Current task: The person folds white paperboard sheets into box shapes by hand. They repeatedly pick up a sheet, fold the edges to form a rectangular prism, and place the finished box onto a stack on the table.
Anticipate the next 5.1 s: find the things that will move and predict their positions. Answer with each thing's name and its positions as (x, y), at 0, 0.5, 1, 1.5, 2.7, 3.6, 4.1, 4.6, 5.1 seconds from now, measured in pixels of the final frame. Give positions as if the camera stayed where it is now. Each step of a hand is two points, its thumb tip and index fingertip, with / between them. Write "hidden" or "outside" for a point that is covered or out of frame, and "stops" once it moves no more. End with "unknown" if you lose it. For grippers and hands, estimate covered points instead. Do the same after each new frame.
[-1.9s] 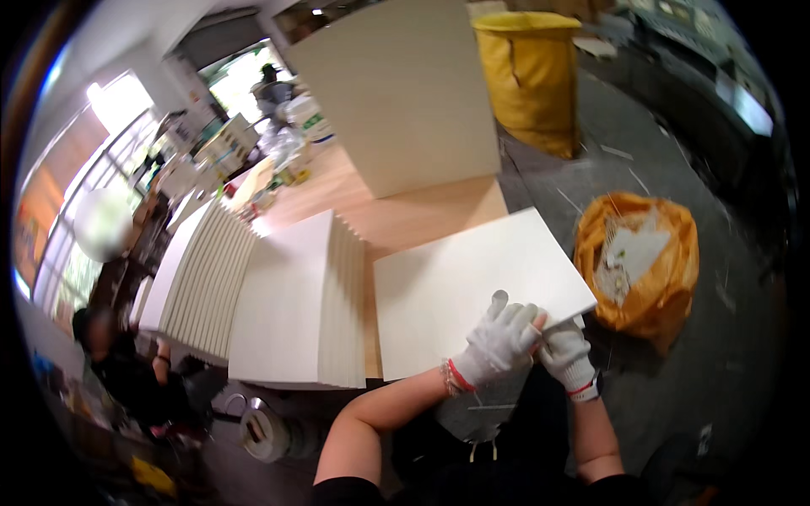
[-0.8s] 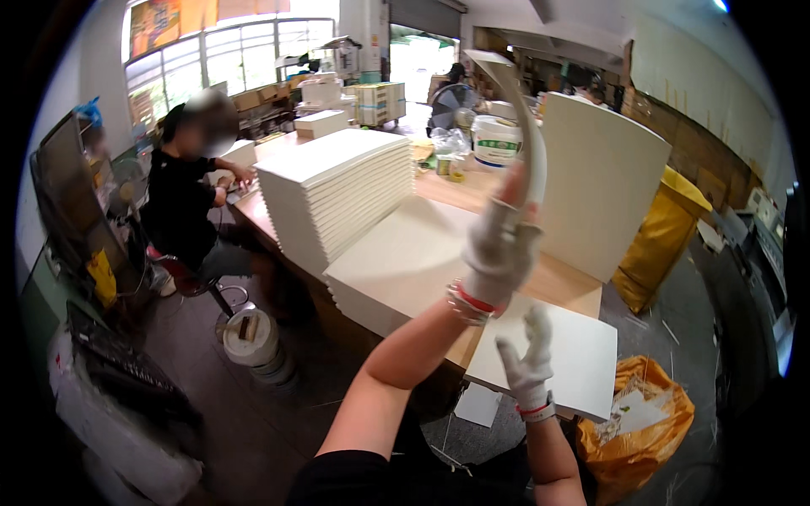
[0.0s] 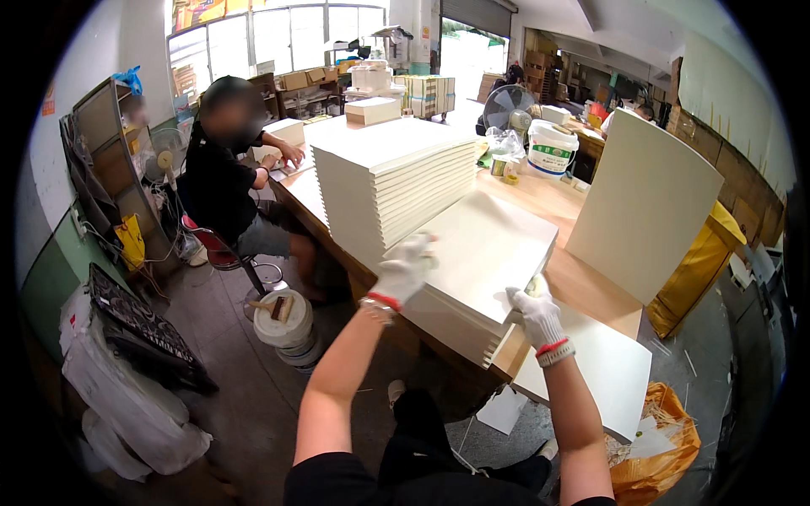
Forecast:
bundle of white paperboard sheets: (592, 367) (592, 367) (592, 367) (583, 369) (579, 355) (574, 352) (583, 355) stops
left hand: (426, 255)/(433, 240) (375, 269)/(388, 253) (373, 269)/(382, 259) (374, 266)/(371, 244) (587, 411)/(597, 411) (590, 408)/(591, 403) (583, 418)/(587, 396) (581, 420)/(591, 398) (582, 416)/(605, 403)
right hand: (509, 288)/(511, 279) (487, 331)/(502, 320) (480, 335)/(500, 320) (620, 397)/(620, 390) (626, 405)/(634, 408) (625, 396)/(630, 399) (631, 404)/(641, 396) (632, 404)/(643, 395) (641, 394)/(635, 407)

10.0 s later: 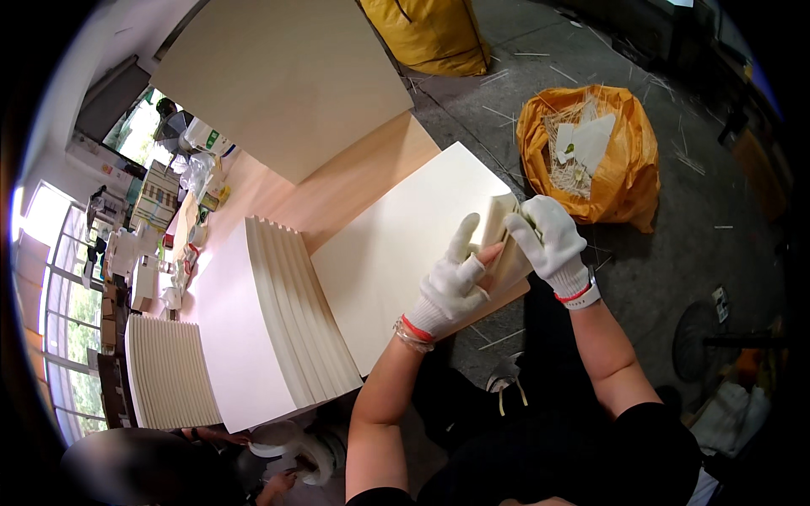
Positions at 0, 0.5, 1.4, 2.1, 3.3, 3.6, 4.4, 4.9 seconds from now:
bundle of white paperboard sheets: (410, 244) (410, 244) (410, 243) (411, 243) (412, 242) (409, 243) (403, 247) (283, 232)
left hand: (482, 282)/(495, 257) (492, 285)/(493, 259) (482, 280)/(501, 253) (482, 282)/(501, 255) (493, 281)/(499, 261) (493, 282)/(494, 260) (481, 259)/(481, 234) (297, 277)/(252, 265)
right hand: (512, 218)/(524, 222) (513, 215)/(522, 219) (518, 216)/(523, 220) (516, 218)/(519, 219) (520, 216)/(523, 218) (519, 217)/(526, 221) (468, 298)/(465, 280) (411, 375)/(384, 356)

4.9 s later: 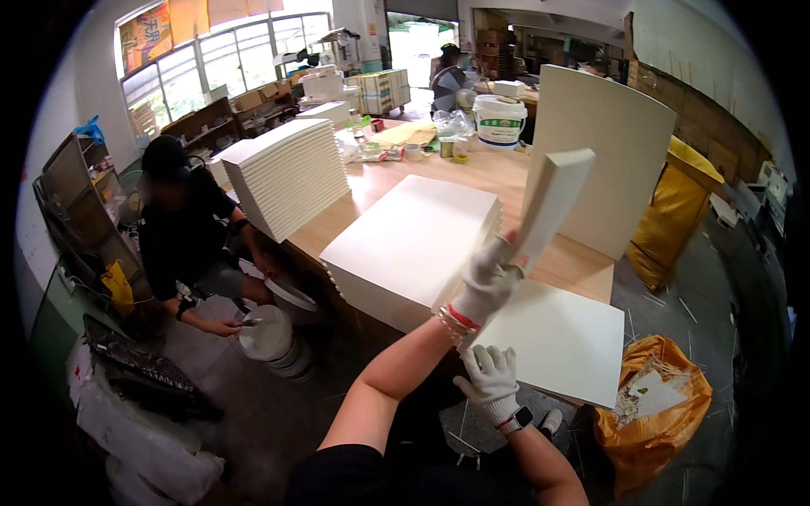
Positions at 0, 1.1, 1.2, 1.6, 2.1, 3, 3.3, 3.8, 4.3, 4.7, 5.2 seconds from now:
bundle of white paperboard sheets: (532, 234) (432, 224) (427, 230) (427, 236) (421, 236) (427, 227) stops
bundle of white paperboard sheets: (557, 339) (557, 339) (557, 339) (557, 339) (557, 339) (545, 351) (548, 340) (548, 329) stops
left hand: (523, 260)/(519, 226) (415, 228)/(419, 202) (355, 241)/(357, 225) (338, 270)/(340, 253) (326, 268)/(334, 259) (412, 328)/(415, 318) (540, 383)/(550, 379) (563, 386)/(566, 382) (560, 397)/(572, 377) (561, 398)/(583, 379) (561, 391)/(581, 382)
right hand: (459, 382)/(470, 352) (462, 251)/(461, 249) (460, 254)/(459, 257) (428, 317)/(457, 282) (430, 316)/(453, 283) (616, 398)/(628, 391) (618, 399)/(614, 403) (607, 364)/(611, 370) (618, 363)/(617, 374) stops

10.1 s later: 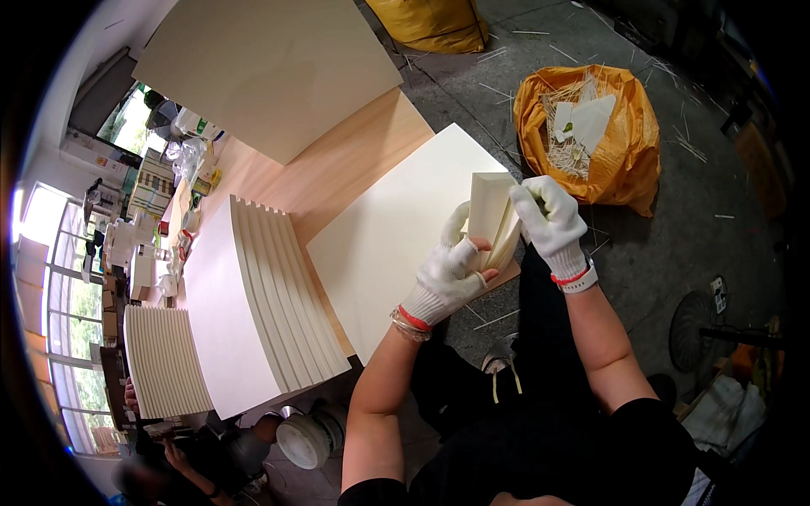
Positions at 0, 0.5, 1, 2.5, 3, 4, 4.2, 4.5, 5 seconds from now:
left hand: (493, 274)/(489, 247) (491, 273)/(488, 249) (480, 269)/(490, 243) (478, 267)/(488, 248) (488, 270)/(484, 251) (489, 270)/(485, 244) (487, 269)/(483, 244) (483, 264)/(489, 239) (466, 248)/(469, 219)
right hand: (514, 191)/(522, 199) (515, 190)/(521, 198) (513, 196)/(523, 204) (513, 197)/(522, 203) (517, 192)/(526, 202) (516, 193)/(526, 201) (516, 193)/(526, 201) (527, 198)/(533, 198) (479, 270)/(476, 253)

